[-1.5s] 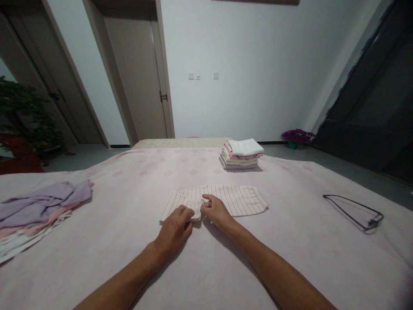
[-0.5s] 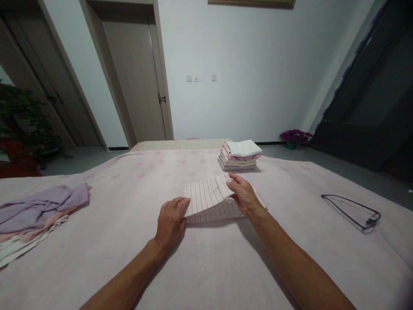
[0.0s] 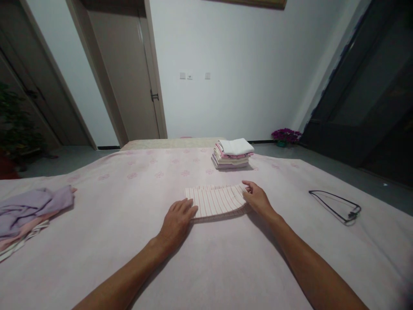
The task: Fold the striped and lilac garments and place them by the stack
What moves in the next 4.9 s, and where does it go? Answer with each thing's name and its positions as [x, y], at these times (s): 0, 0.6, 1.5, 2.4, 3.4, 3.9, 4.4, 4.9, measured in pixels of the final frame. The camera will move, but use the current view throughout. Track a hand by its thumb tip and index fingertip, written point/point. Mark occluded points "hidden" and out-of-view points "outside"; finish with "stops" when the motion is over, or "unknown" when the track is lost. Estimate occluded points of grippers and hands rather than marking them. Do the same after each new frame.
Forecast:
pink-striped white garment: [216, 201] [216, 202] [219, 203] [189, 198] [184, 199] [184, 199] [184, 199] [179, 200]
left hand: [187, 216]/[197, 209] [191, 219]/[201, 214] [192, 194]/[189, 200] [159, 195]/[160, 187] [172, 203]/[171, 191] [166, 202]/[166, 192] [152, 198]/[150, 194] [156, 198]/[150, 205]
right hand: [245, 193]/[242, 182] [248, 196]/[244, 186] [244, 194]/[248, 194] [216, 183]/[214, 178] [206, 196]/[206, 185] [209, 196]/[206, 187] stops

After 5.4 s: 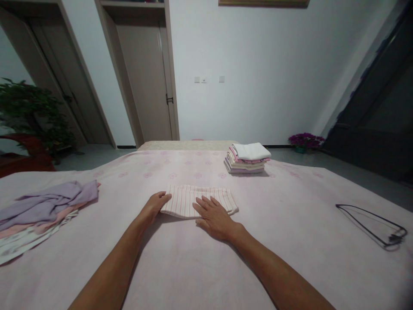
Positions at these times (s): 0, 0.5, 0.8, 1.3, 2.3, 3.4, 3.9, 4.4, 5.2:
pink-striped white garment: [196, 199] [206, 199] [212, 197] [221, 196] [221, 194] [208, 176] [211, 168] [212, 166] [214, 166]
left hand: [173, 195]/[173, 197] [206, 188]/[202, 184] [208, 188]/[209, 185] [215, 199]/[215, 190] [224, 209]/[223, 195] [182, 195]/[183, 187] [184, 196]/[187, 188] stops
right hand: [197, 222]/[193, 205] [214, 188]/[203, 189] [213, 200]/[209, 192] [230, 202]/[222, 192] [226, 199]/[232, 199] [215, 168]/[219, 166] [218, 165]/[220, 161] [219, 164]/[220, 157] [210, 175]/[209, 167]

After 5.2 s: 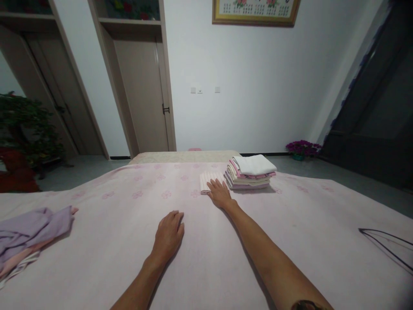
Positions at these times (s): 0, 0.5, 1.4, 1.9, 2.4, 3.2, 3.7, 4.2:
lilac ribbed pants: [29, 227] [29, 227] outside outside [24, 222] [181, 231] [181, 242] [179, 268]
left hand: [180, 223]/[183, 215] [180, 223]/[183, 215] [54, 243]/[52, 234] unknown
right hand: [208, 193]/[208, 183] [207, 207]/[206, 194] [210, 239]/[209, 222] [211, 239]/[210, 223] [214, 237]/[212, 223] [215, 239]/[214, 222] [201, 281]/[198, 278] [188, 223]/[186, 217]

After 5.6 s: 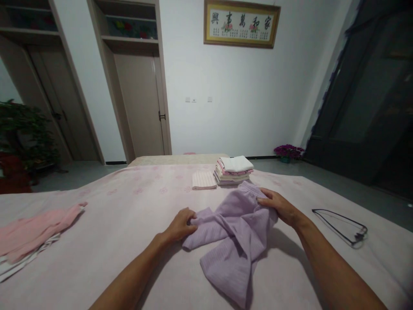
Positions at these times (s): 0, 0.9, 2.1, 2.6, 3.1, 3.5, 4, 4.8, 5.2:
lilac ribbed pants: [236, 231] [226, 224] [220, 224] [215, 229] [213, 226] [216, 226] stops
left hand: [195, 228]/[197, 220] [211, 280]/[218, 244] [201, 269]/[203, 268] unknown
right hand: [258, 200]/[249, 193] [254, 207]/[251, 204] [253, 214]/[250, 205] [256, 219]/[252, 207] [244, 193]/[247, 202] [242, 191]/[244, 195] [242, 193]/[245, 194] [251, 210]/[255, 204] [255, 214]/[259, 208]

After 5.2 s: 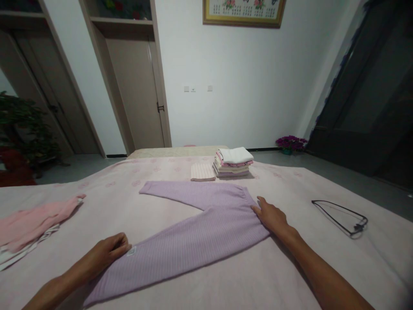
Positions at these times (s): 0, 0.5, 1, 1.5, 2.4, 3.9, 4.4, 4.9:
left hand: [132, 243]/[122, 251] [174, 220]/[173, 223] [207, 207]/[203, 215] [207, 209]/[206, 208] [207, 211]/[204, 209] [150, 257]/[157, 234] stops
right hand: [253, 206]/[258, 200] [232, 206]/[232, 195] [230, 211]/[229, 201] unknown

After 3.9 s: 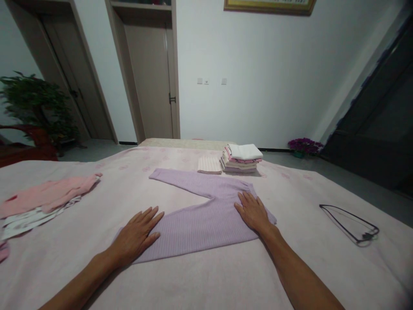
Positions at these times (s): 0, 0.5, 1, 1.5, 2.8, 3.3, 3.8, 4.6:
left hand: [157, 233]/[164, 215] [157, 230]/[162, 214] [158, 230]/[163, 214] [158, 230]/[162, 214] [178, 178]/[180, 176] [168, 174]/[166, 169] [179, 177]/[178, 171] [163, 170]/[165, 169]
right hand: [236, 205]/[239, 195] [237, 205]/[240, 195] [237, 205]/[240, 195] [237, 205]/[240, 195] [232, 186]/[234, 181] [232, 187]/[235, 181] [232, 187]/[236, 181] [249, 185]/[248, 180]

